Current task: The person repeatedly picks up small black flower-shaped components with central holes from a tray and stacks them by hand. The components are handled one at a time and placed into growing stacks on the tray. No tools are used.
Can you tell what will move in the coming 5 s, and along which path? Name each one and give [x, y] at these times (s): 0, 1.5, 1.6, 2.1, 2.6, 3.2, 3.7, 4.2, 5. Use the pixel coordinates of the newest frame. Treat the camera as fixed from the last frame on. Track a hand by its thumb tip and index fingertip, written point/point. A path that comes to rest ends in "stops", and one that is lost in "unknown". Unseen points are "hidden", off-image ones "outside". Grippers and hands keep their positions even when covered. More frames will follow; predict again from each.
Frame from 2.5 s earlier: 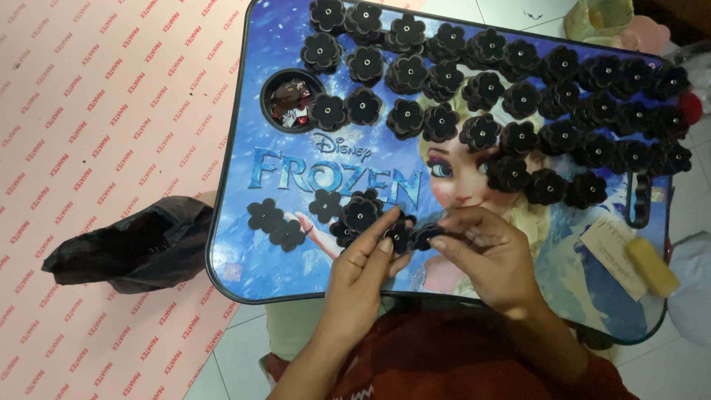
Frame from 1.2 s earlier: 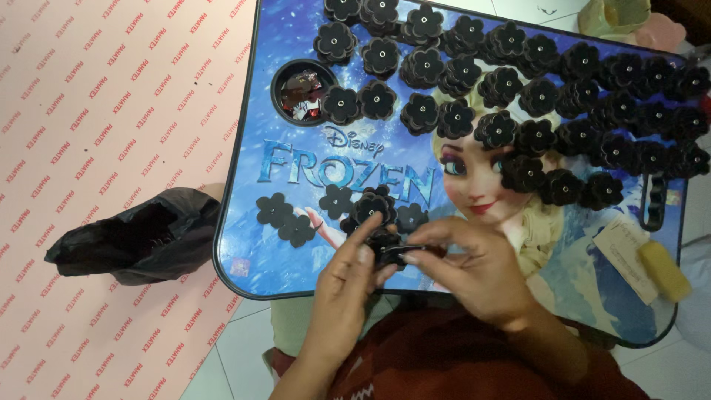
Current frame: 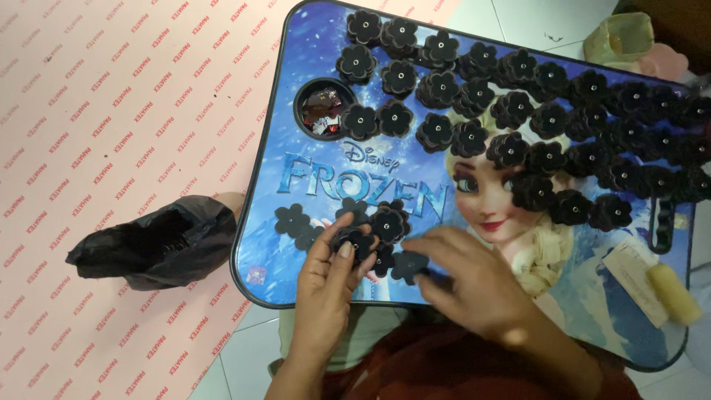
stack of black flower pieces: [354, 243] [350, 248] [348, 249] [346, 249] [344, 254] [372, 255] [388, 267] [363, 268] [361, 274]
black flower piece: [410, 267] [417, 297] [417, 295] [421, 285] [446, 271] [448, 270] [423, 280] hidden hidden
black flower piece: [382, 261] [382, 261] [382, 261] [382, 261] [382, 261] [382, 261] [382, 261] [382, 261] [407, 311]
left hand: [345, 246]/[349, 219] [346, 249]/[347, 223] [345, 249]/[346, 224] [341, 249]/[342, 225] [345, 252]/[344, 229] [377, 258]/[373, 233] [388, 273]/[387, 246] [368, 284]/[365, 248] [361, 283]/[355, 247]
right hand: [418, 281]/[410, 246] [419, 314]/[416, 293] [425, 306]/[419, 282] [424, 301]/[420, 274] [443, 279]/[444, 258] [449, 276]/[446, 255] [428, 282]/[428, 257] [382, 274]/[370, 256] [394, 320]/[409, 297]

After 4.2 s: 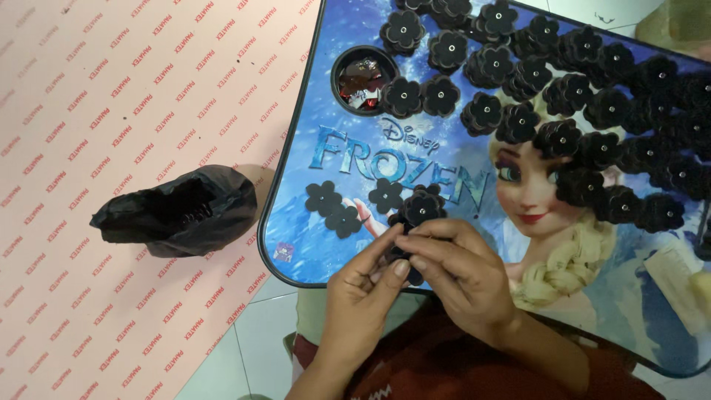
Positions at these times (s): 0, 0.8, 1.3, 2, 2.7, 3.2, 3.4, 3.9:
stack of black flower pieces: [400, 249] [394, 255] [451, 278] [463, 274] [474, 273] [470, 278] stops
black flower piece: [414, 273] [441, 297] hidden hidden hidden hidden hidden hidden
left hand: [403, 266]/[400, 228] [395, 264]/[389, 226] [461, 288]/[458, 249] [467, 287]/[467, 226] [470, 291]/[475, 237] [464, 283]/[451, 229] [465, 285]/[451, 236] [469, 293]/[462, 224]
right hand: [421, 257]/[411, 237] [428, 304]/[445, 282] [457, 307]/[490, 262] [442, 340]/[476, 272] [445, 327]/[491, 236] [455, 329]/[498, 249] [444, 334]/[464, 271] [487, 320]/[510, 254]

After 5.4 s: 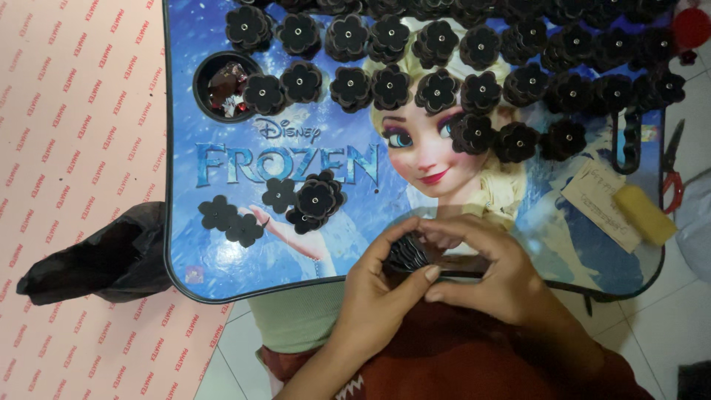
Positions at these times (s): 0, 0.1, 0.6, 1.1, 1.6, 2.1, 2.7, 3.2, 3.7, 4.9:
stack of black flower pieces: [408, 254] [407, 256] [412, 258] [413, 257] [414, 257] [403, 253] [429, 242] [438, 234] [439, 232] [426, 135]
left hand: [434, 272]/[418, 223] [433, 270]/[416, 223] [433, 275]/[420, 225] [432, 274]/[418, 223] [425, 274]/[416, 220] [427, 262]/[413, 215] [419, 255]/[417, 218] [429, 237]/[428, 206] [436, 239]/[430, 202] [392, 160]/[389, 127]
right hand: [431, 301]/[425, 231] [441, 296]/[429, 234] [437, 271]/[426, 242] [440, 261]/[432, 238] [429, 266]/[432, 236] [417, 296]/[421, 241] [432, 262]/[433, 227] [434, 261]/[452, 210] [435, 255]/[449, 201] [446, 234]/[472, 173]

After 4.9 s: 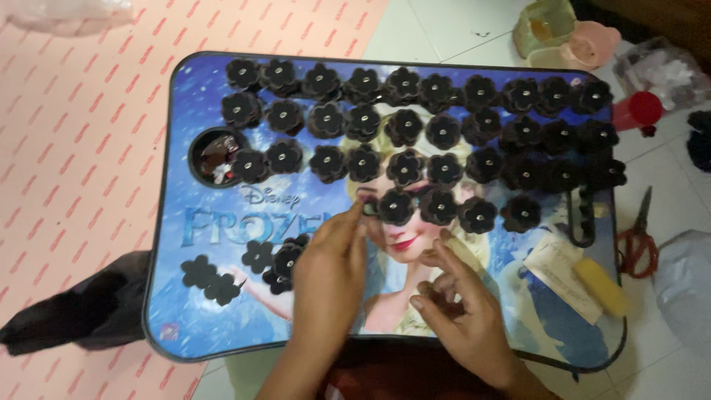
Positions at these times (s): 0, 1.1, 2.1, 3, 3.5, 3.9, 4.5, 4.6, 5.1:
stack of black flower pieces: [288, 262] [363, 272] [377, 316] [380, 316] [378, 315] [374, 315] [338, 303] [292, 294] [273, 292]
left hand: [361, 230]/[359, 199] [357, 279]/[352, 267] [363, 298]/[390, 278] [371, 296]/[394, 280] [368, 294]/[392, 275] [370, 289]/[394, 278] [336, 294]/[354, 273] [286, 289]/[304, 269] [251, 292]/[276, 258]
right hand: [417, 299]/[441, 241] [387, 298]/[392, 244] [406, 315]/[402, 289] [395, 333]/[399, 288] [402, 314]/[397, 287] [383, 330]/[385, 289] [370, 308]/[368, 275] [361, 300]/[358, 272] [325, 301]/[323, 280]

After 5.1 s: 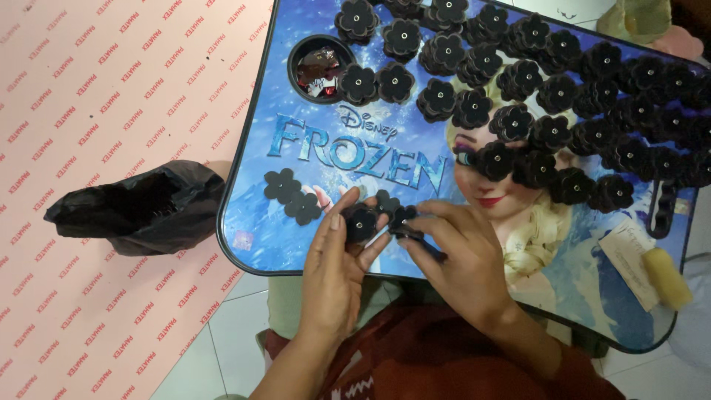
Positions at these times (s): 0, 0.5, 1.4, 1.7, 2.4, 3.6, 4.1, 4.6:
stack of black flower pieces: [359, 223] [410, 241] [420, 257] [419, 260] [428, 260] [422, 273] [400, 271] [367, 274]
left hand: [334, 219]/[355, 193] [391, 233]/[416, 212] [422, 246]/[432, 217] [427, 255]/[434, 226] [411, 243]/[429, 227] [404, 239]/[428, 228] [388, 240]/[415, 227] [352, 250]/[375, 233]
right hand: [407, 242]/[415, 220] [414, 263]/[431, 226] [443, 283]/[443, 234] [445, 273]/[441, 241] [459, 254]/[449, 237] [429, 295]/[431, 247] [429, 241]/[423, 217] [409, 226]/[415, 211]

